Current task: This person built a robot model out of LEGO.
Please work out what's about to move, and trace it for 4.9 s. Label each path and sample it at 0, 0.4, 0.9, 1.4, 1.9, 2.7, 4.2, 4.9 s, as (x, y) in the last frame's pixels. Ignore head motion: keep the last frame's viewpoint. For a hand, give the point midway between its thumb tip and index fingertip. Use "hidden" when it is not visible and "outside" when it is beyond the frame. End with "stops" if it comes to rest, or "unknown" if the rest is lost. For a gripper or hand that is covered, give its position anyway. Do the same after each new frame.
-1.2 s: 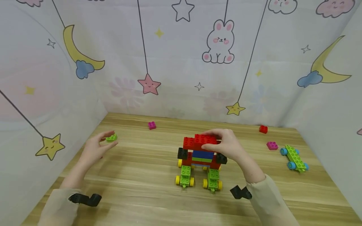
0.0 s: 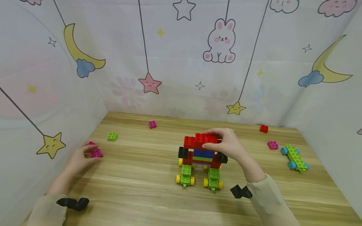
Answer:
pink 2x2 LEGO brick: (97, 153) (97, 153) (97, 153) (113, 140) (142, 129) (176, 131) (183, 137) (184, 137)
left hand: (100, 151) (99, 152) (99, 152) (115, 138) (142, 128) (175, 131) (184, 137) (185, 137)

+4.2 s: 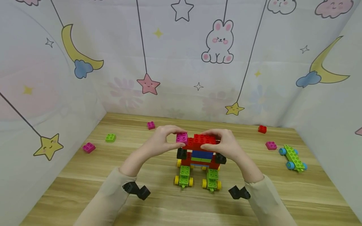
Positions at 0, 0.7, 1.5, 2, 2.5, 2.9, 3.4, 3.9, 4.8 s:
left hand: (183, 138) (184, 138) (184, 139) (183, 138) (182, 137) (161, 128) (127, 129) (101, 132) (92, 143)

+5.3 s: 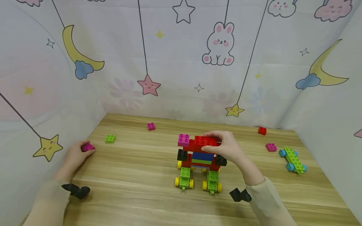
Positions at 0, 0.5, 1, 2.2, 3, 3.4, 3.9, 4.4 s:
pink 2x2 LEGO brick: (88, 148) (88, 146) (96, 136) (152, 127) (172, 133) (176, 135) stops
left hand: (91, 145) (91, 144) (99, 133) (154, 126) (174, 134) (177, 136) stops

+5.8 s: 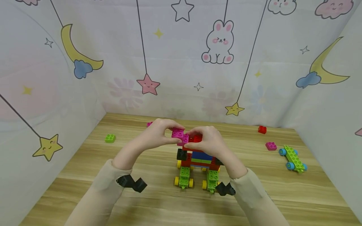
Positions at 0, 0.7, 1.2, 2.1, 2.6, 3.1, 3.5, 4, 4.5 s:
left hand: (180, 135) (180, 136) (180, 136) (180, 136) (180, 136) (180, 136) (178, 134) (167, 122) (153, 117)

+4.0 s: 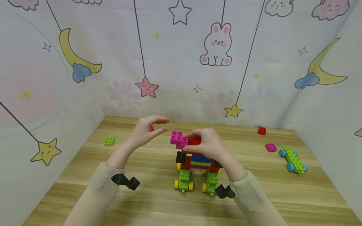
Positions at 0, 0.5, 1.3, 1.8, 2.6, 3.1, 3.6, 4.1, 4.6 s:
pink 2x2 LEGO brick: (151, 128) (151, 128) (151, 128) (151, 127) (151, 127) (151, 128) (149, 122) (159, 114) (174, 111)
left hand: (166, 125) (152, 119) (149, 122) (149, 125) (148, 127) (147, 128) (147, 122) (157, 114) (173, 111)

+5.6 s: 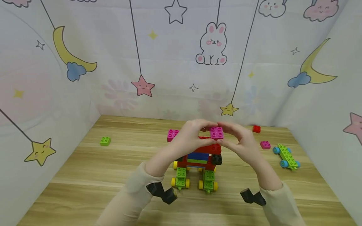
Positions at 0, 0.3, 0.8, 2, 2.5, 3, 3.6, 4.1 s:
pink 2x2 LEGO brick: (217, 133) (220, 138) (223, 140) (223, 143) stops
left hand: (213, 133) (216, 138) (219, 141) (212, 141) stops
right hand: (214, 131) (216, 136) (219, 139) (219, 143) (217, 143) stops

